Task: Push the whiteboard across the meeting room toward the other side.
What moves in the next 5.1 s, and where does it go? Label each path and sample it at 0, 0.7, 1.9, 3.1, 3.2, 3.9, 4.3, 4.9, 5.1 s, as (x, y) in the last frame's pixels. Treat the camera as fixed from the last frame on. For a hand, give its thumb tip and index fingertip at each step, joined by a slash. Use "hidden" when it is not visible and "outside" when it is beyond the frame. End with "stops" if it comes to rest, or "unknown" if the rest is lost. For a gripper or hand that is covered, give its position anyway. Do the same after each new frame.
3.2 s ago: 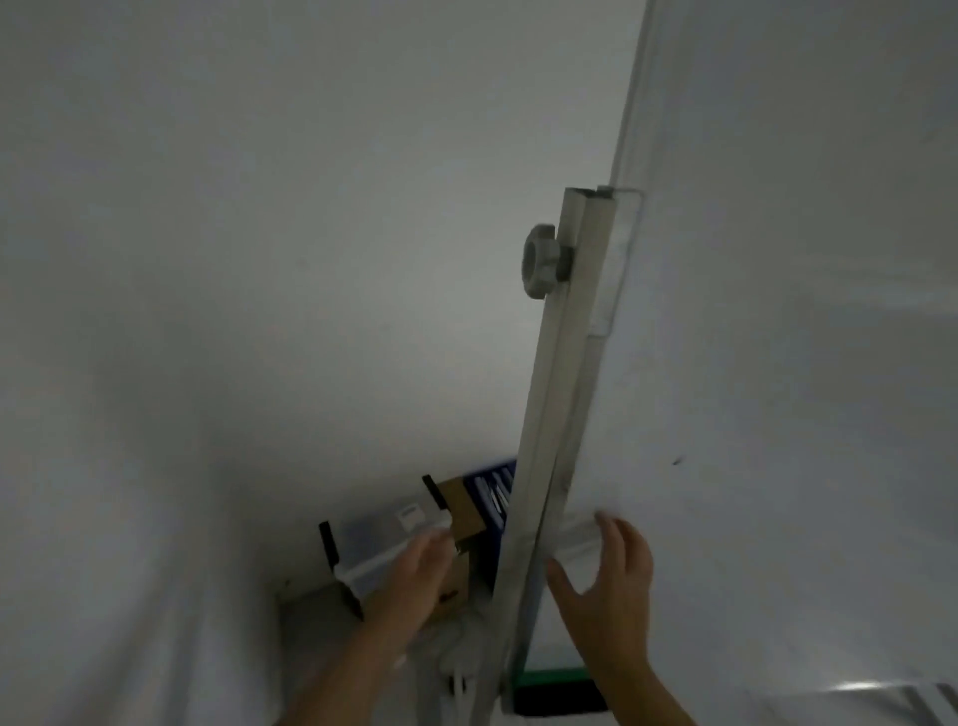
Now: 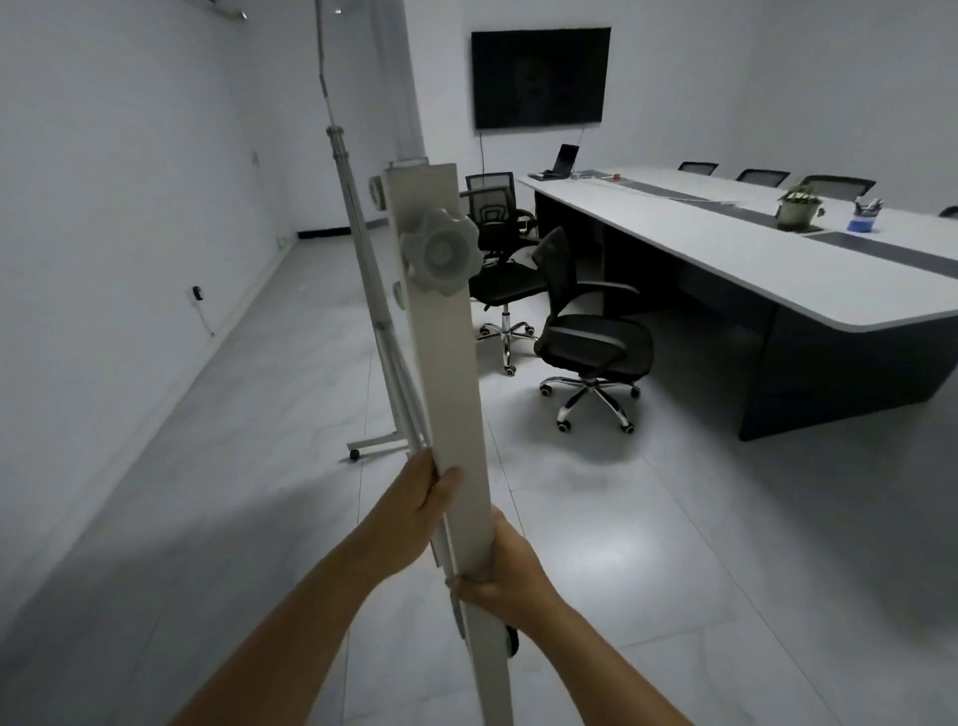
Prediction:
white rolling whiteboard on a metal stand: hidden (449, 237) (406, 185) (370, 162) (369, 161) (357, 157) (352, 152) (346, 149) (345, 148)

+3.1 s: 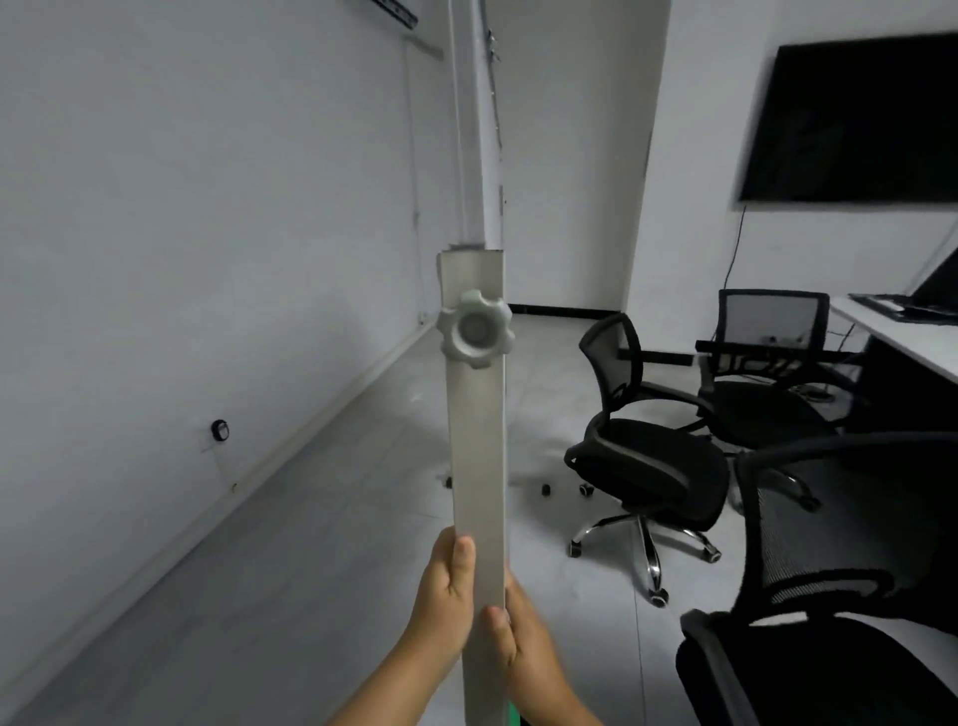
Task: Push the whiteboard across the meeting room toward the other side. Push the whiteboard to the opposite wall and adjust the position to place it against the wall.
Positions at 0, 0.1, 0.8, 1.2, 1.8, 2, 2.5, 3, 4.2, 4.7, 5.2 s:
white rolling whiteboard on a metal stand: (477, 367) (487, 342) (501, 267) (502, 248) (507, 229) (509, 225) (514, 222) (523, 216) (502, 207) (490, 204) (476, 204)
left hand: (461, 527)/(486, 532) (470, 475)/(486, 482) (503, 326)/(501, 329) (505, 293)/(505, 292) (506, 269)/(506, 269) (507, 263)/(509, 261) (514, 251)/(515, 248) (520, 238)/(521, 236) (485, 223)/(480, 218) (467, 220)/(464, 215) (450, 216)/(449, 211)
right hand: (480, 596)/(491, 542) (482, 528)/(492, 497) (492, 358)/(503, 356) (482, 336)/(494, 322) (492, 296)/(501, 294) (494, 291)/(506, 288) (502, 271)/(513, 270) (509, 263)/(521, 257) (481, 239)/(487, 240) (459, 246)/(469, 240) (459, 232)/(460, 224)

